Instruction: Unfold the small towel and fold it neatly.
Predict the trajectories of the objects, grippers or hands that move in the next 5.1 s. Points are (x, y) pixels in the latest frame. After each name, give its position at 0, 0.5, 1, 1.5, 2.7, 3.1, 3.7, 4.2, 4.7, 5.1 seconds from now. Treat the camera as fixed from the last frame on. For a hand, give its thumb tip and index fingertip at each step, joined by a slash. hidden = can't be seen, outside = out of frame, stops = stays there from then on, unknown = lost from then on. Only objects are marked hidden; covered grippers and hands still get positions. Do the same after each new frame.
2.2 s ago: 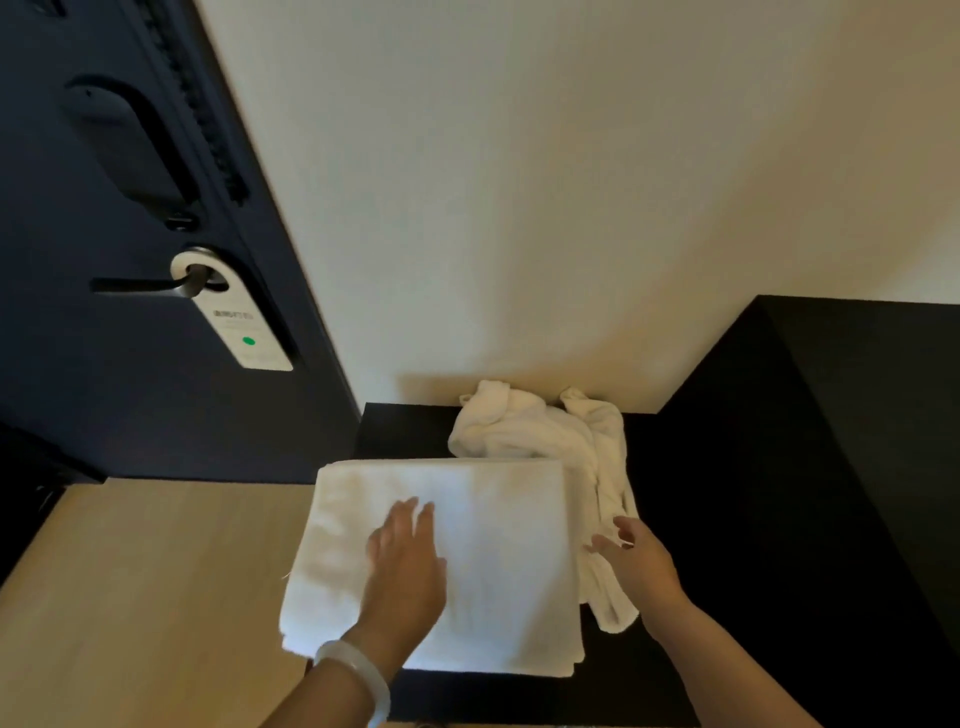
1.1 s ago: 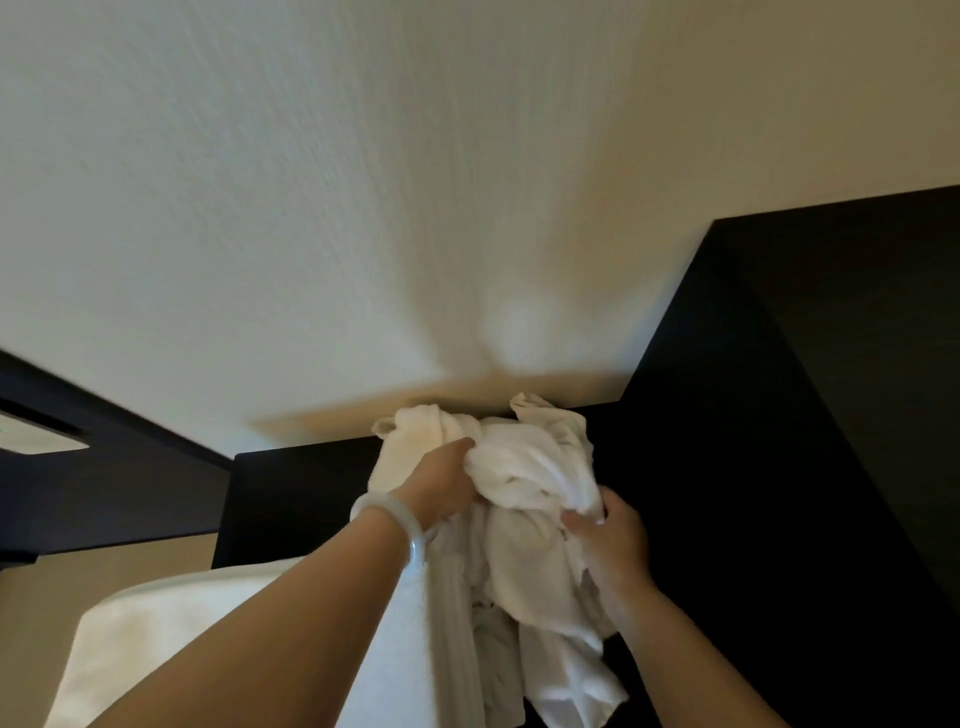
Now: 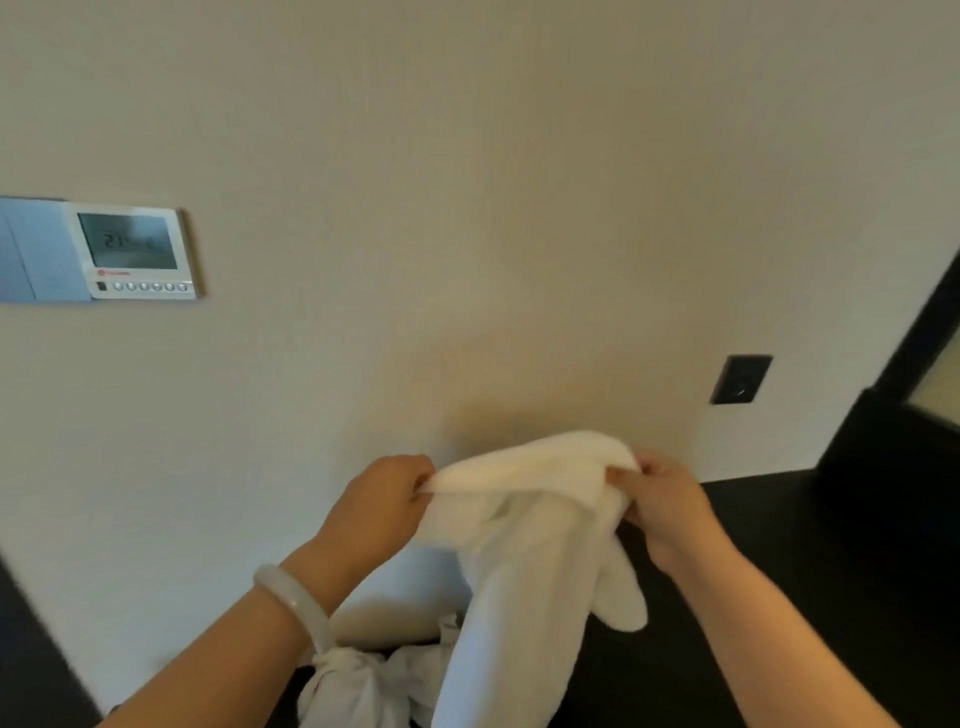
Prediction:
small white towel: (533, 555) (691, 604) (675, 616) (703, 607) (695, 570) (739, 568) (790, 477) (771, 396) (775, 413) (752, 415)
left hand: (430, 484)/(433, 489) (630, 616)/(607, 573) (614, 592)/(615, 582) (670, 582)/(690, 587) (745, 520)/(735, 502) (736, 511)/(749, 497) (636, 463)/(640, 465) (686, 261)/(682, 263) (658, 275)/(631, 279) (658, 259)/(652, 257)
right hand: (601, 473)/(594, 460) (774, 537)/(776, 531) (679, 542)/(670, 521) (810, 617)/(782, 604) (739, 531)/(735, 485) (763, 486)/(759, 479) (875, 352)/(885, 348) (922, 310)/(929, 303) (908, 312)/(919, 322) (886, 298)/(888, 299)

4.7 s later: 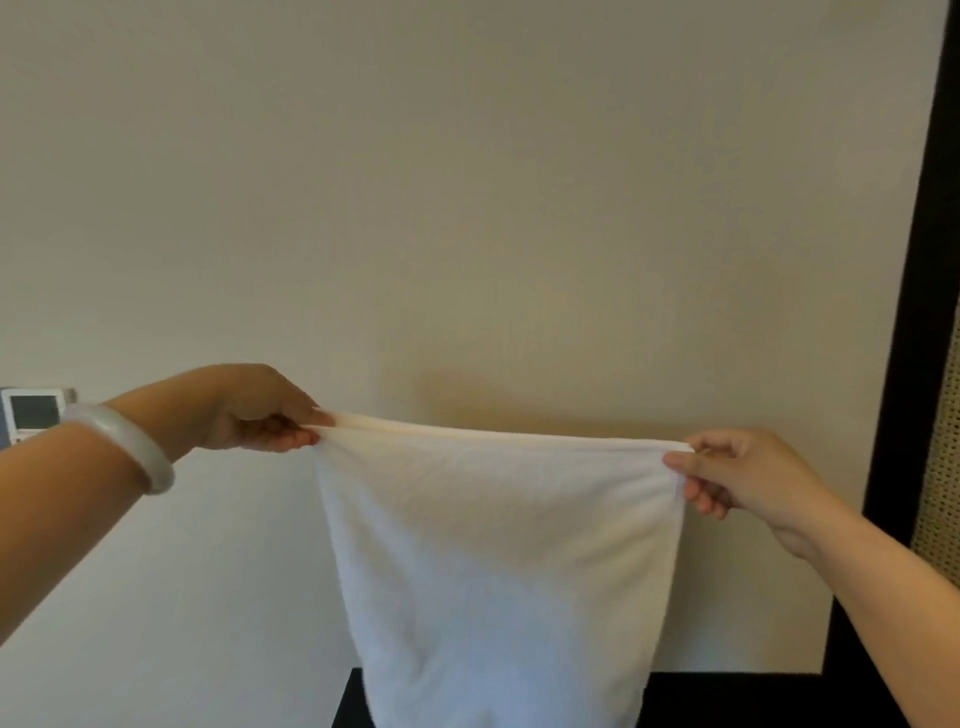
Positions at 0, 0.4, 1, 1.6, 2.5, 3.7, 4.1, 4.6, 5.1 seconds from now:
small white towel: (507, 578) (508, 578) outside outside outside outside outside outside outside
left hand: (321, 429)/(321, 431) (368, 411)/(369, 409) outside outside outside (383, 725)/(395, 710) (389, 690)/(403, 682) (381, 673)/(387, 693) (390, 686)/(414, 673)
right hand: (669, 459)/(679, 472) (668, 441)/(672, 443) outside outside outside (616, 727)/(621, 721) outside (633, 714)/(640, 714) (634, 693)/(633, 694)

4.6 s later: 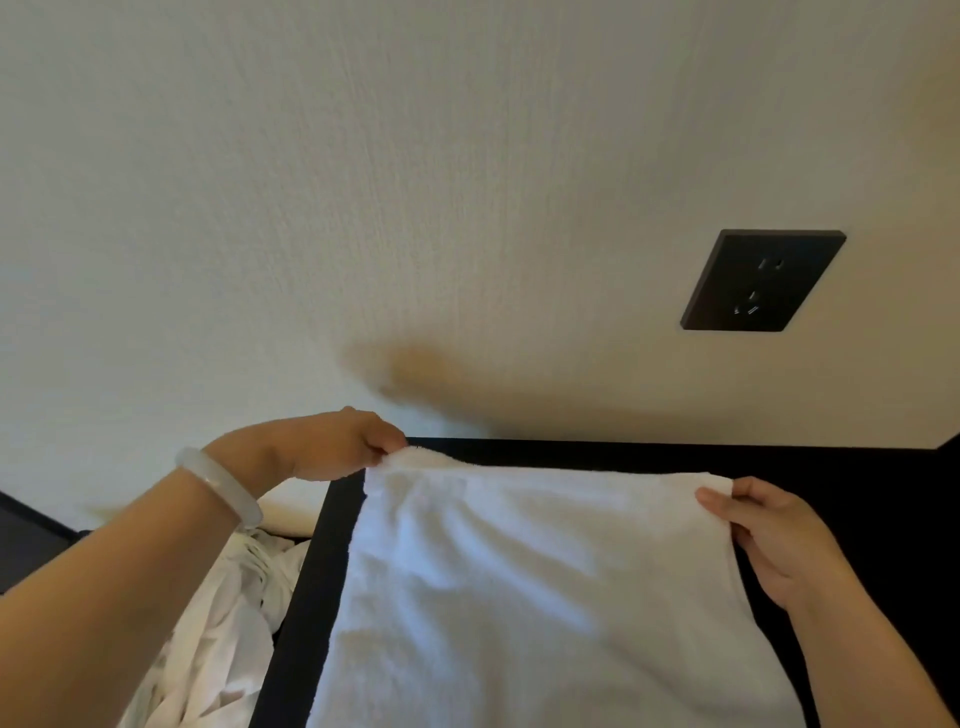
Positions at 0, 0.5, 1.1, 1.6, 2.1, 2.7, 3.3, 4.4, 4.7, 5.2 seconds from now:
small white towel: (552, 600) (551, 585) (546, 580) (544, 580) (535, 579) (543, 627) (509, 597) (545, 615) (558, 625) (551, 647)
left hand: (375, 454)/(385, 475) (391, 462)/(419, 451) (393, 453)/(406, 439) (384, 439)/(385, 447) (427, 492)/(423, 451) (425, 560)/(398, 491) (424, 581)/(386, 536) (492, 516)/(466, 466) (475, 516)/(461, 459) (456, 516)/(438, 461)
right hand: (697, 497)/(706, 497) (701, 475)/(698, 473) (699, 478)/(695, 474) (699, 478)/(712, 469) (672, 484)/(658, 465) (499, 513)/(489, 496) (406, 448)/(411, 453) (586, 510)/(610, 472) (643, 494)/(661, 446) (637, 501)/(668, 457)

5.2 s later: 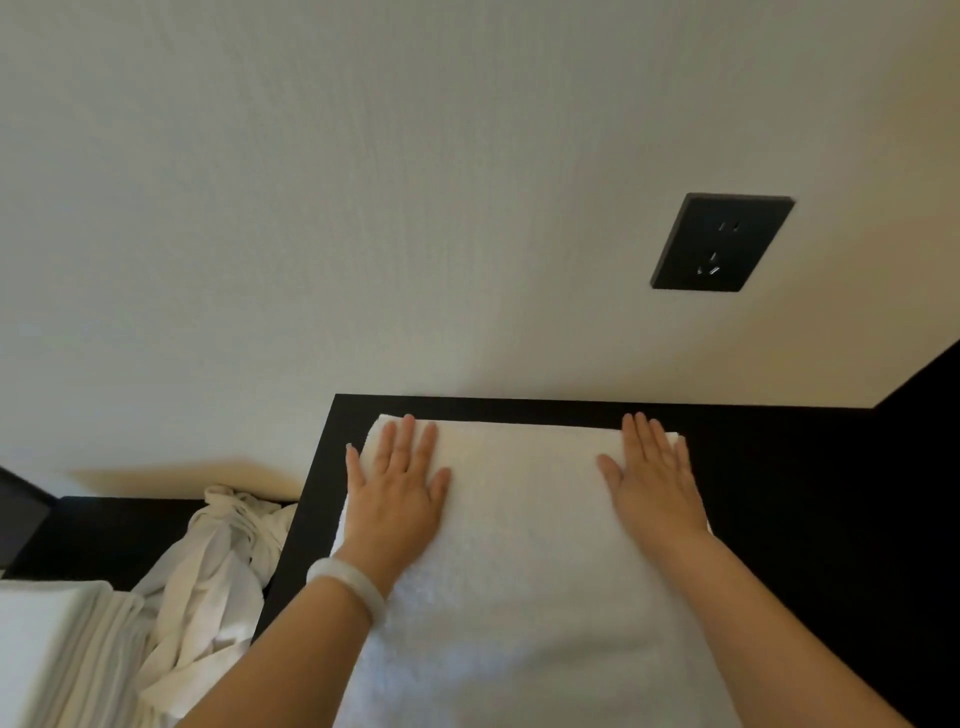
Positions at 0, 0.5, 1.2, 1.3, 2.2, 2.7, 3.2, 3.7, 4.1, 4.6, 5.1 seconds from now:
small white towel: (528, 578) (531, 586) (538, 610) (538, 616) (538, 667) (538, 671) (546, 665) (550, 603) (543, 551) (530, 651) (530, 642)
left hand: (442, 463)/(425, 414) (483, 502)/(466, 444) (511, 620)/(497, 564) (516, 648)/(509, 582) outside/(347, 680) outside outside (361, 598)/(356, 589) (400, 466)/(385, 484) (350, 597)/(344, 615) (351, 525)/(347, 540)
right hand: (609, 450)/(637, 412) (565, 491)/(587, 442) (557, 581)/(591, 518) (548, 607)/(568, 536) outside/(731, 660) outside outside (699, 623)/(692, 610) (686, 505)/(700, 498) (691, 601)/(700, 572) (670, 523)/(664, 514)

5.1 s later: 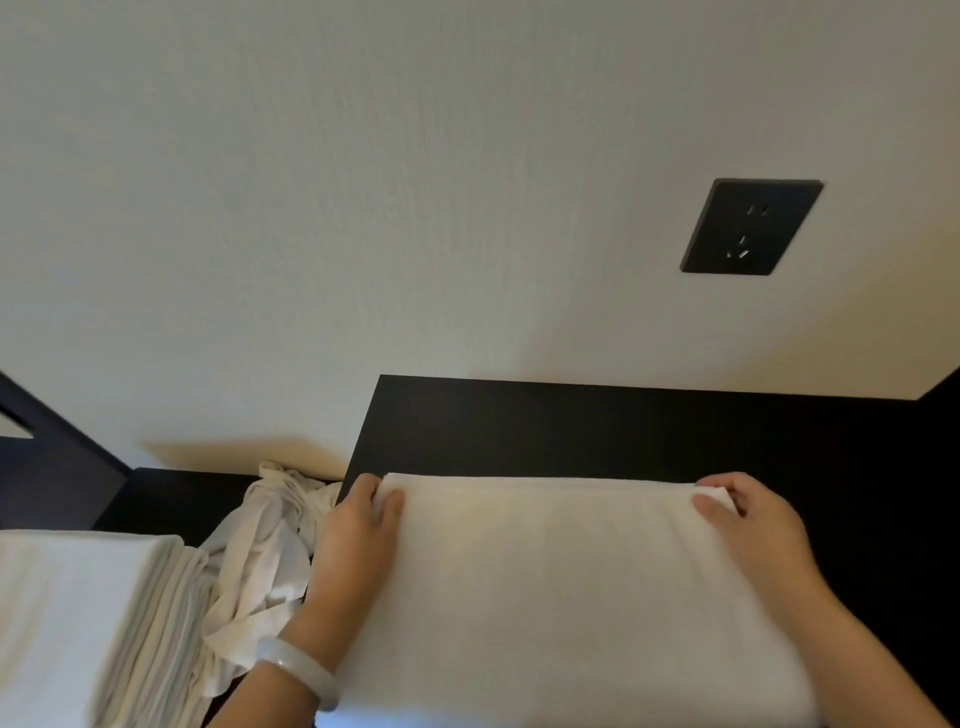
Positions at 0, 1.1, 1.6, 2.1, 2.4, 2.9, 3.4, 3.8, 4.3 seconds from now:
small white towel: (558, 600) (548, 584) (545, 584) (547, 578) (554, 582) (572, 588) (564, 584) (555, 583) (560, 593)
left hand: (396, 487)/(391, 500) (610, 547)/(619, 491) (635, 565)/(645, 509) (634, 566)/(629, 494) (632, 569)/(627, 499) (453, 547)/(430, 478) (396, 551)/(366, 497) (363, 640)/(357, 631) (360, 631)/(343, 585)
right hand: (697, 500)/(691, 490) (698, 473)/(735, 472) (760, 586)/(794, 585) (653, 532)/(663, 476) (639, 511)/(646, 458) (488, 494)/(485, 439) (390, 521)/(373, 477) (383, 532)/(374, 475) (389, 525)/(377, 477)

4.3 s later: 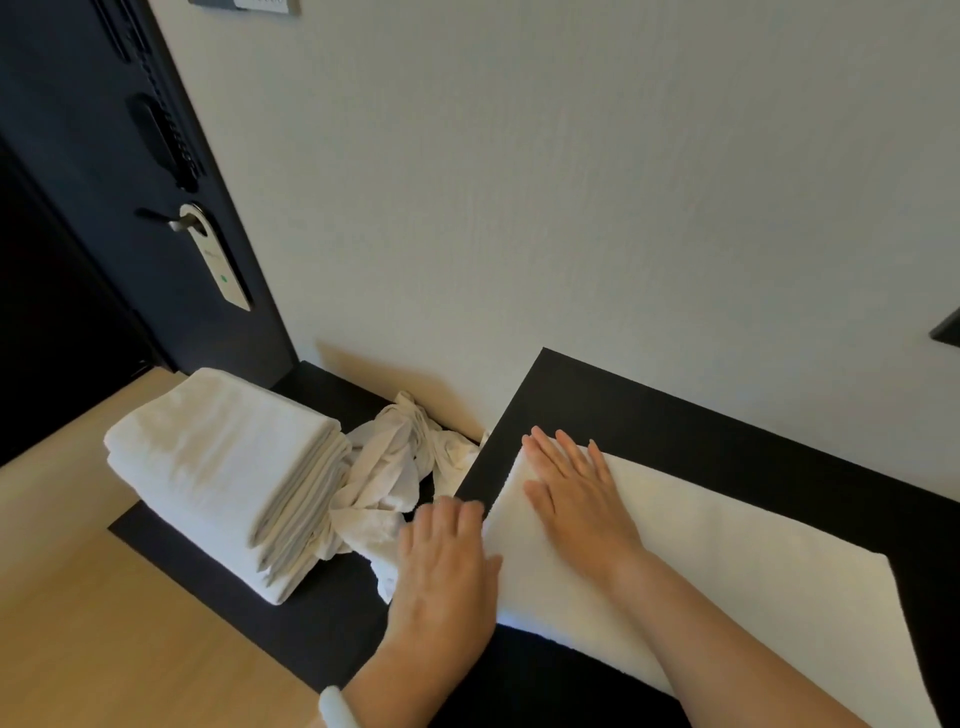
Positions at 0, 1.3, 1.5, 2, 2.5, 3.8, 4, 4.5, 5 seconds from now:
small white towel: (690, 597) (681, 595) (678, 594) (666, 589) (686, 597) (632, 604) (535, 577) (161, 545) (139, 505)
left hand: (500, 548)/(494, 505) (582, 533)/(586, 473) (539, 495)/(531, 436) (561, 462)/(556, 421) (637, 549)/(648, 491) (471, 526)/(462, 514) (365, 519)/(364, 513) outside (2, 472)/(1, 477)
right hand: (534, 476)/(530, 432) (772, 608)/(802, 554) (837, 608)/(879, 563) (806, 546)/(830, 507) (734, 553)/(750, 500) (798, 568)/(808, 558) (689, 510)/(703, 492) (295, 450)/(314, 443) (263, 442)/(270, 444)

